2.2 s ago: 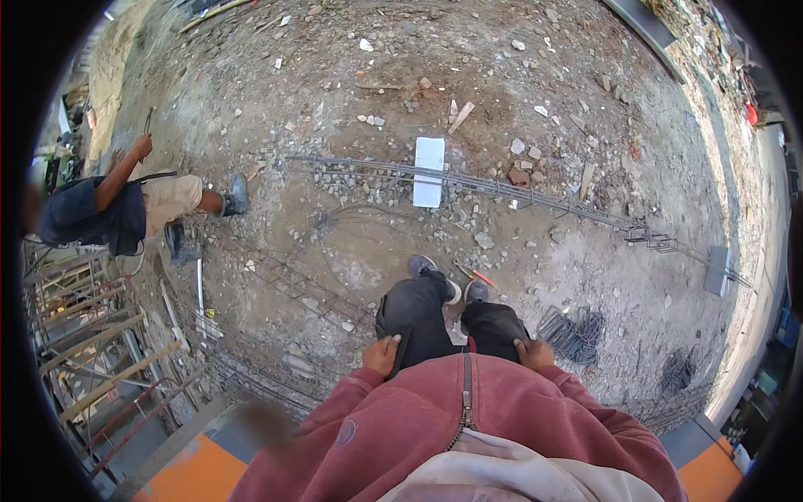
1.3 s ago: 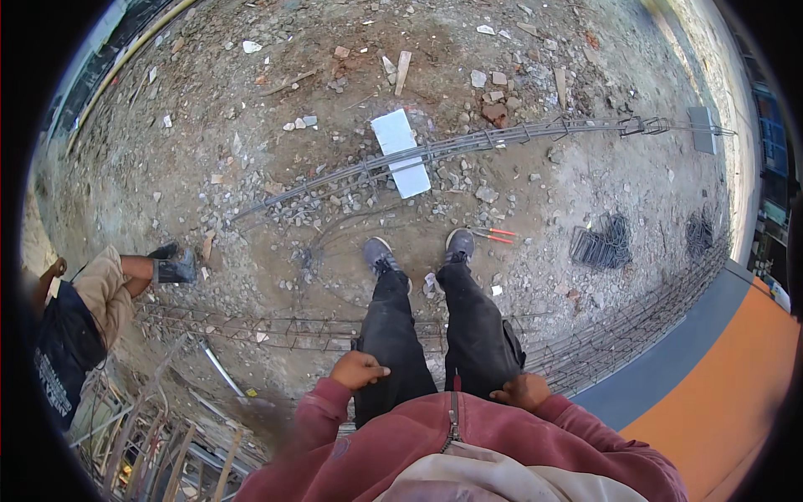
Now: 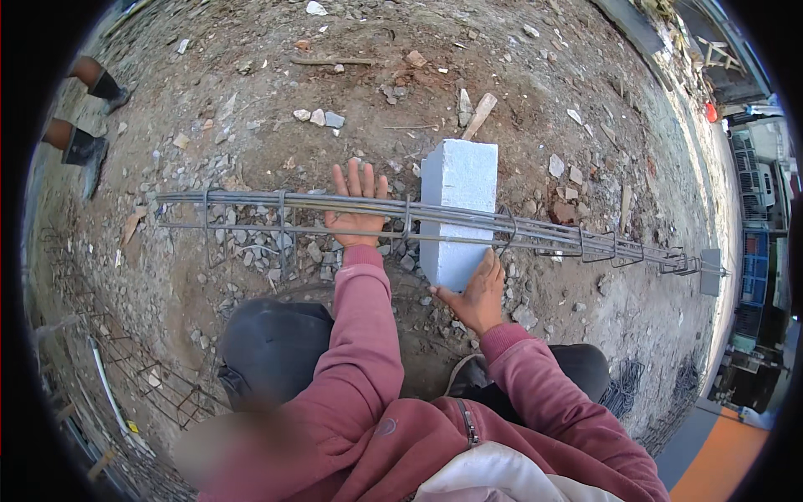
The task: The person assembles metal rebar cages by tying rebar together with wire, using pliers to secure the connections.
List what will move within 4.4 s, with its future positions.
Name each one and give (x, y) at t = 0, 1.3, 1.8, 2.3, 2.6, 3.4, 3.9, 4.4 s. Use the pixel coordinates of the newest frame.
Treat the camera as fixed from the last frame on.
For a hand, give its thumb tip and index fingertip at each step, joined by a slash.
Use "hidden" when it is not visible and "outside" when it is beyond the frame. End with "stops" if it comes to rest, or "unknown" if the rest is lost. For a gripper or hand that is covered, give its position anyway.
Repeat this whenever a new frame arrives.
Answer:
white concrete block: (459, 213) (456, 189) (457, 174) (423, 182) (414, 189) (408, 185) stops
long rebar cage with loose stirrups: (470, 221) (463, 185) (511, 188) stops
reddish-brown brick chunk: (563, 213) (563, 213) (563, 213) (563, 213) (558, 226) (541, 264) (461, 251) (438, 255)
left hand: (324, 196)/(337, 165) (316, 149)/(340, 114) (432, 232)/(439, 246) (396, 232)/(414, 237) (397, 230)/(414, 232) (395, 231)/(412, 240) (397, 230)/(408, 244) (396, 241)/(410, 250)
right hand: (437, 290)/(490, 250) (441, 245)/(490, 209) (435, 239)/(484, 206) (595, 219)/(593, 226) (546, 230)/(552, 215) (530, 278)/(543, 253) (465, 266)/(467, 244) (442, 262)/(446, 239)

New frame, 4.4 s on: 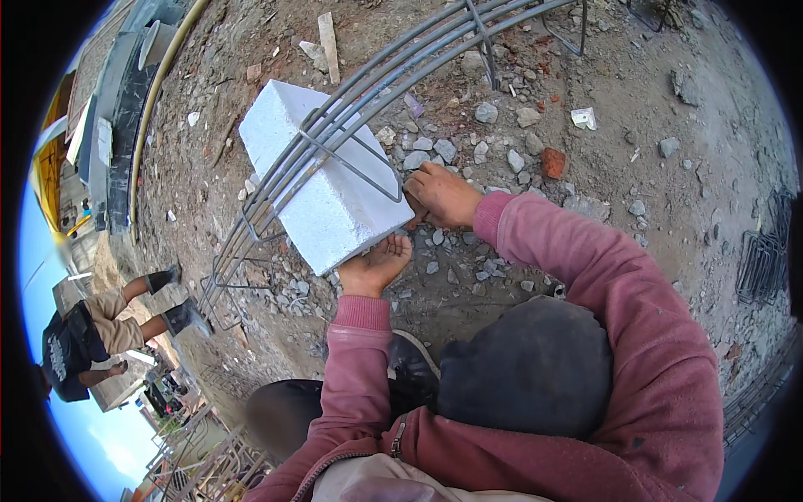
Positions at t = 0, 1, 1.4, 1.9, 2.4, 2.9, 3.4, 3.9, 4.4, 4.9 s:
long rebar cage with loose stirrups: (370, 90) (405, 86) (410, 98) (410, 98) (410, 98) (377, 123) (352, 143) (355, 136) (355, 131) (341, 143)
reddish-brown brick chunk: (413, 210) (426, 200) (426, 200) hidden hidden hidden hidden hidden hidden hidden
left hand: (353, 234)/(382, 225) (297, 157)/(266, 133) (291, 226)/(265, 179) (298, 250)/(234, 231) (269, 267)/(257, 267) (229, 267)/(223, 263) (224, 279)/(224, 279) (238, 274)/(235, 272) (244, 277)/(237, 271) (245, 275)/(229, 268)
right hand: (430, 209)/(411, 184) (459, 252)/(449, 232) (434, 175)/(419, 144) (428, 366)/(396, 332) (463, 224)/(463, 211) (445, 199)/(447, 171) (430, 229)/(441, 193) (385, 238)/(399, 205) (288, 224)/(255, 196) (305, 220)/(264, 182)

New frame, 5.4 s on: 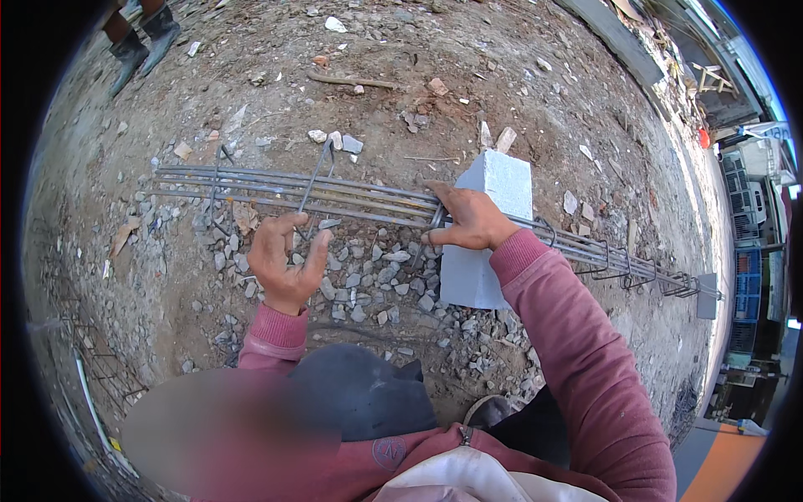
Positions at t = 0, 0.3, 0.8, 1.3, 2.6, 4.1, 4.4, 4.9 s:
long rebar cage with loose stirrups: (483, 220) (487, 223) (501, 228) (496, 229) (473, 223) (455, 217) (463, 213) (481, 224)
left hand: (324, 233)/(300, 208) (398, 266)/(390, 242) (430, 275)/(429, 258) (435, 276)/(433, 252) (313, 209)/(311, 198) (336, 229)/(333, 225) (333, 217)/(331, 216) (293, 222)/(307, 206)
right hand: (430, 237)/(436, 181) (434, 190)/(440, 190) (554, 192)/(561, 198) (544, 185)/(545, 187) (546, 196)/(560, 174) (456, 201)/(458, 203) (456, 198)/(457, 198) (443, 196)/(448, 201)

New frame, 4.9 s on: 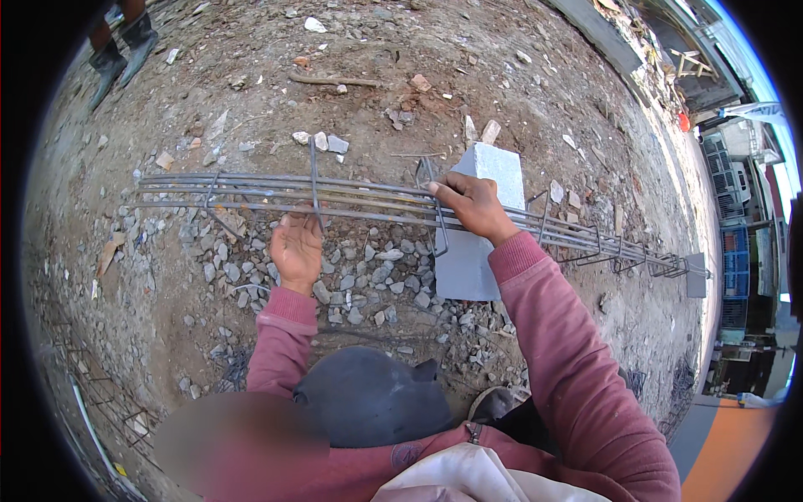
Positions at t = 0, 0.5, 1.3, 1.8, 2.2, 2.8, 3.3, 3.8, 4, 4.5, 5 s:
long rebar cage with loose stirrups: (474, 216) (493, 218) (478, 217) (465, 209) (445, 206) (406, 200) (387, 203) (371, 191) (347, 193) (347, 195) (389, 189)
left hand: (284, 225)/(298, 209) (302, 217)/(301, 194) (359, 206)/(366, 205) (373, 210)/(380, 205) (381, 217)/(370, 198) (391, 228)/(380, 197) (387, 214)/(369, 188) (402, 234)/(388, 215) (409, 223)/(400, 203) (393, 227)/(399, 204) (397, 213)/(392, 196)
right hand: (436, 190)/(440, 195) (434, 208)/(432, 170) (438, 193)/(433, 193) (445, 189)/(442, 182) (323, 226)/(322, 165) (317, 248)/(305, 195) (299, 237)/(309, 159) (225, 218)/(242, 156) (226, 220)/(216, 164) (217, 230)/(195, 225) (276, 170)/(276, 133)

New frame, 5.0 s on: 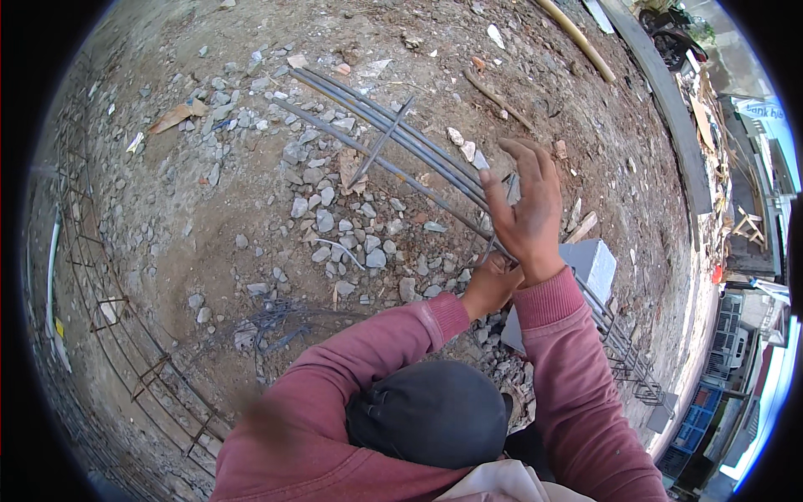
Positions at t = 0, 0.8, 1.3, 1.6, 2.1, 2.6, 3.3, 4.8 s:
long rebar cage with loose stirrups: (527, 238) (549, 269) (573, 291) (573, 293) (578, 300) (575, 293) (584, 301) (581, 301)
left hand: (524, 262)/(524, 245) (517, 258)/(521, 250) (509, 258)/(511, 246) (508, 256)/(510, 244) (502, 255)/(505, 243) (503, 251)/(502, 232) (505, 251)/(504, 217) (501, 256)/(499, 216)
right hand: (485, 176)/(503, 144) (508, 206)/(510, 212) (552, 315)/(574, 254) (539, 307)/(563, 281) (557, 276)/(567, 259) (560, 234)/(562, 258) (565, 280)/(565, 273) (614, 281)/(608, 297)

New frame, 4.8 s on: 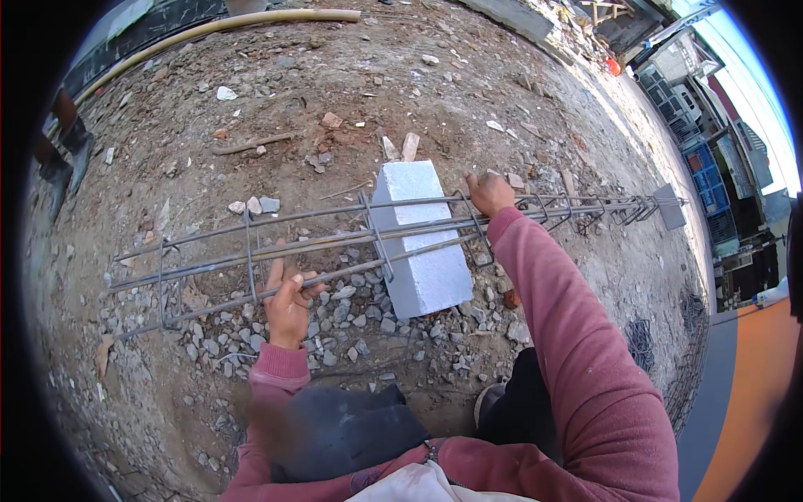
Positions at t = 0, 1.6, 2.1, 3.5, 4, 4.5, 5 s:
long rebar cage with loose stirrups: (433, 226) (432, 225) (445, 221) (520, 214) (520, 216) (511, 211) (523, 212)
left hand: (297, 276)/(282, 245) (291, 273)/(295, 249) (287, 275)/(295, 258) (408, 268)/(422, 224) (414, 266)/(427, 221) (493, 191)/(491, 170) (499, 188)/(479, 192)
right hand: (465, 173)/(480, 188) (469, 174)/(481, 188) (549, 208)/(554, 208) (566, 225)/(568, 225) (558, 227)/(565, 227) (553, 214)/(541, 213) (546, 208)/(540, 207)

